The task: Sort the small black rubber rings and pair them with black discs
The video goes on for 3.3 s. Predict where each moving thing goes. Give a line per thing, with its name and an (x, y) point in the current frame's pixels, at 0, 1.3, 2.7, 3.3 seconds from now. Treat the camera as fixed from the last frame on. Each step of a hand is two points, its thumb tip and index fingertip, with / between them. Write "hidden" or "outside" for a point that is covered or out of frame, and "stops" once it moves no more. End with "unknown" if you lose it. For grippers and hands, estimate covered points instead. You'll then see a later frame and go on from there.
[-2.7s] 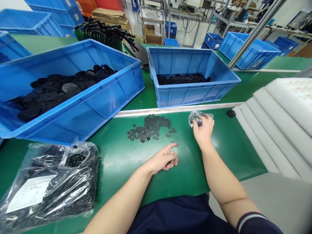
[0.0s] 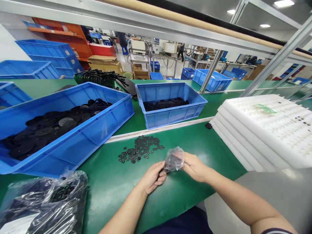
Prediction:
small clear plastic bag: (175, 159) (175, 150) (187, 131) (192, 129)
left hand: (166, 161)/(164, 168) (175, 143)/(170, 151) (195, 136)/(190, 139) (188, 123)/(184, 130)
right hand: (182, 166)/(173, 158) (185, 145)/(183, 145) (185, 130)/(186, 130) (197, 123)/(196, 125)

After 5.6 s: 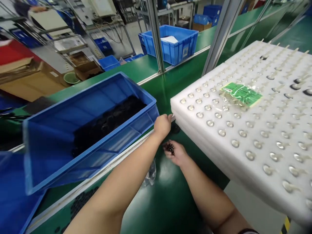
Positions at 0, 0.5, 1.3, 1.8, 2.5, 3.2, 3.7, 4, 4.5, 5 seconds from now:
handful of small black rubber rings: (170, 148) (144, 189) outside outside outside outside outside outside outside outside
right hand: (168, 140)/(166, 145) (138, 179)/(140, 186) outside outside outside outside outside outside outside outside

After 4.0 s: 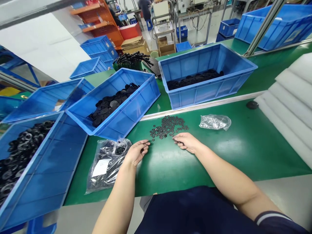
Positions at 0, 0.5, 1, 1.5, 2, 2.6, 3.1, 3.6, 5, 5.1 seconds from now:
handful of small black discs: (142, 150) (161, 149) (162, 148) hidden hidden (153, 148) (164, 151) hidden (158, 148) (160, 149)
left hand: (149, 144)/(148, 141) (164, 143)/(167, 144) (164, 138)/(166, 142) (171, 138)/(168, 145) (172, 143)/(170, 145) (158, 141)/(159, 142) (170, 143)/(170, 143) (172, 142)/(171, 144) (165, 142)/(165, 140) (167, 141)/(167, 141)

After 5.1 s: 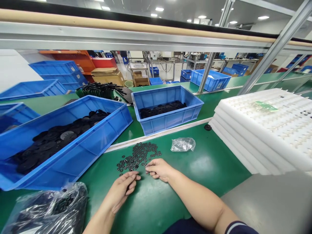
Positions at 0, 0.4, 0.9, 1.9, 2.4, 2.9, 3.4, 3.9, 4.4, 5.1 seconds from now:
left hand: (137, 174)/(138, 174) (141, 176)/(142, 177) (144, 174)/(143, 177) (139, 176)/(138, 176) (118, 180)/(112, 185) (131, 182)/(131, 185) (144, 177)/(142, 180) (143, 177)/(143, 182) (141, 176)/(137, 179) (129, 173)/(131, 173)
right hand: (144, 170)/(147, 168) (144, 172)/(146, 169) (142, 176)/(145, 174) (145, 171)/(148, 169) (145, 167)/(147, 168) (141, 177)/(144, 175) (140, 181)/(145, 177) (141, 182)/(147, 177) (149, 166)/(149, 165) (147, 165)/(147, 169)

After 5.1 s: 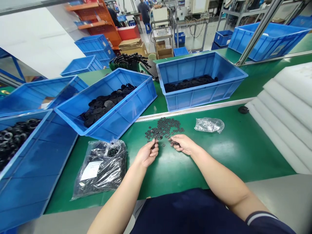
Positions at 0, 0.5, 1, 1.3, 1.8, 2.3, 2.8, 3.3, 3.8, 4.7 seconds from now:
handful of small black discs: (153, 148) (160, 151) (159, 153) hidden hidden hidden hidden (152, 153) hidden hidden
left hand: (155, 141)/(157, 141) (165, 147)/(164, 144) (165, 144)/(164, 147) (168, 143)/(166, 148) (170, 148)/(167, 149) (166, 147)/(165, 151) (153, 148)/(150, 150) (156, 142)/(157, 146) (166, 144)/(164, 146) unknown
right hand: (170, 137)/(170, 141) (170, 139)/(169, 140) (169, 143)/(168, 141) (168, 146)/(169, 144) (168, 149)/(170, 148) (168, 147)/(169, 145) (169, 140)/(170, 141) (167, 144)/(169, 142) (166, 146)/(168, 144) (173, 139)/(173, 137)

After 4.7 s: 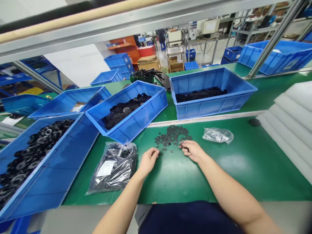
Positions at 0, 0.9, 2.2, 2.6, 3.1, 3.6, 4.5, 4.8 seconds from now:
handful of small black discs: hidden hidden hidden (144, 148) (160, 152) hidden hidden hidden
right hand: (181, 145)/(182, 144) (180, 144)/(181, 144) (180, 147)/(181, 145) (181, 149)/(180, 146) (179, 144)/(179, 147) (177, 148)/(179, 148) (176, 153)/(178, 152) (184, 145)/(183, 142)

